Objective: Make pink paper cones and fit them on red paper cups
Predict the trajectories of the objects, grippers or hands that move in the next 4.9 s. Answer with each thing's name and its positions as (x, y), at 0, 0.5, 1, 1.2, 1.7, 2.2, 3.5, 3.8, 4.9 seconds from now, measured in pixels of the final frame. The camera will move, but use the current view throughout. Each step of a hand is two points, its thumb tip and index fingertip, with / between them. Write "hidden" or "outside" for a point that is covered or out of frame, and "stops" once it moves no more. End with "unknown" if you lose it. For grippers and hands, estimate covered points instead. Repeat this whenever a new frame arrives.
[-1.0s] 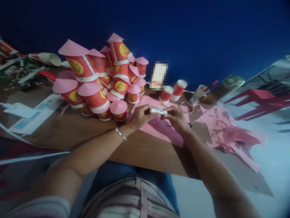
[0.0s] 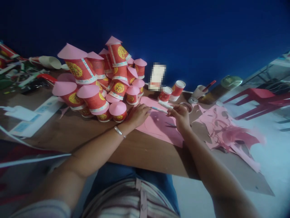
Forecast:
small white glue tube: (166, 105) (160, 109) (159, 111) (159, 110) (160, 108) (163, 109) stops
pink paper cone piece: (153, 125) (153, 125) (153, 125) (153, 125) (153, 125) (153, 125) (153, 125) (153, 125) (155, 119)
left hand: (150, 112)/(151, 110) (154, 109)/(152, 107) (155, 110)/(152, 109) (155, 111)/(152, 110) (154, 113)/(151, 107) (154, 129)/(154, 113) (149, 115)/(150, 108) (151, 120)/(151, 109) (152, 123)/(151, 111)
right hand: (168, 108)/(170, 108) (164, 112)/(167, 111) (163, 113)/(164, 111) (163, 113)/(163, 112) (165, 111)/(166, 110) (169, 112)/(169, 111) (157, 123)/(158, 114) (157, 123)/(157, 111) (156, 121)/(156, 118)

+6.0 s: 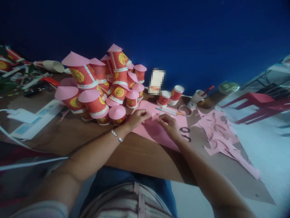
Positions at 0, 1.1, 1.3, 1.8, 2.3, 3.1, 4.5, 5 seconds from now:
left hand: (153, 115)/(150, 118) (155, 120)/(153, 122) (156, 122)/(151, 122) (155, 124)/(151, 125) (157, 124)/(156, 119) (152, 117)/(147, 116) (153, 120)/(148, 117) (153, 115)/(148, 119)
right hand: (157, 119)/(160, 122) (155, 119)/(159, 123) (154, 120)/(159, 124) (154, 120)/(156, 122) (162, 115)/(163, 119) (161, 116)/(162, 119) (161, 117)/(163, 119) (158, 119)/(160, 120)

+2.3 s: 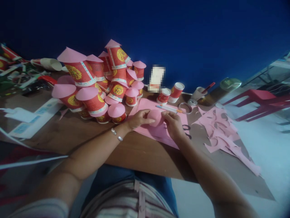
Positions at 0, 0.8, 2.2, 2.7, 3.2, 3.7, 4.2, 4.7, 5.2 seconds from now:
left hand: (156, 122)/(156, 117) (152, 115)/(147, 114) (153, 117)/(148, 115) (152, 113)/(148, 116) (155, 118)/(148, 120) (155, 118)/(149, 120) (156, 119)/(152, 121) (156, 123)/(150, 123) (156, 124)/(151, 123)
right hand: (161, 112)/(163, 117) (161, 113)/(162, 117) (161, 115)/(163, 116) (158, 116)/(159, 117) (156, 118)/(158, 120) (157, 117)/(159, 112) (156, 119)/(158, 112) (156, 119)/(158, 112) (159, 115)/(158, 114)

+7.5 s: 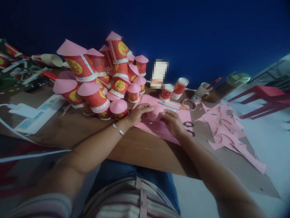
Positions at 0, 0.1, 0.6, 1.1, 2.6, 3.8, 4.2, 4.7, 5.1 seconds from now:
left hand: (155, 109)/(151, 111) (154, 109)/(150, 111) (153, 105)/(151, 109) (150, 102)/(148, 108) (152, 108)/(149, 110) (149, 104)/(148, 104) (149, 104)/(148, 105) (151, 107)/(148, 108) (151, 107)/(148, 109)

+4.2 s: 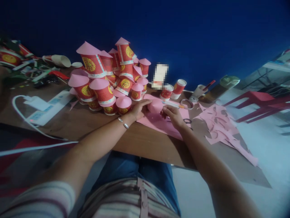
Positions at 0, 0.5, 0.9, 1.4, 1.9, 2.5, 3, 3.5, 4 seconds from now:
left hand: (152, 100)/(151, 101) (153, 103)/(151, 104) (154, 103)/(151, 105) (156, 105)/(157, 106) (154, 106)/(158, 105) (155, 105)/(159, 105) (155, 106)/(159, 105) (154, 106)/(156, 106) (153, 106)/(155, 106)

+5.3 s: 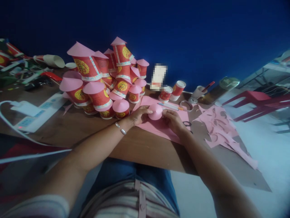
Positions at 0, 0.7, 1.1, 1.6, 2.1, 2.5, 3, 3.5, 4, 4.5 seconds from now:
pink paper cone piece: (155, 112) (155, 112) (156, 112) (166, 98) (136, 108) stops
left hand: (154, 112)/(159, 109) (156, 113)/(159, 110) (154, 106)/(156, 109) (162, 130)/(152, 131) (162, 142)/(154, 140) (163, 140)/(154, 139) (163, 131)/(151, 133) (161, 126)/(160, 126) (163, 132)/(164, 118) (160, 131)/(163, 124)
right hand: (162, 112)/(163, 115) (162, 113)/(163, 115) (162, 112)/(163, 116) (171, 101)/(172, 106) (142, 106)/(144, 111) (145, 107)/(145, 112) (154, 135)/(150, 127) (156, 139)/(155, 131) (171, 107)/(171, 102) (164, 92)/(164, 84)

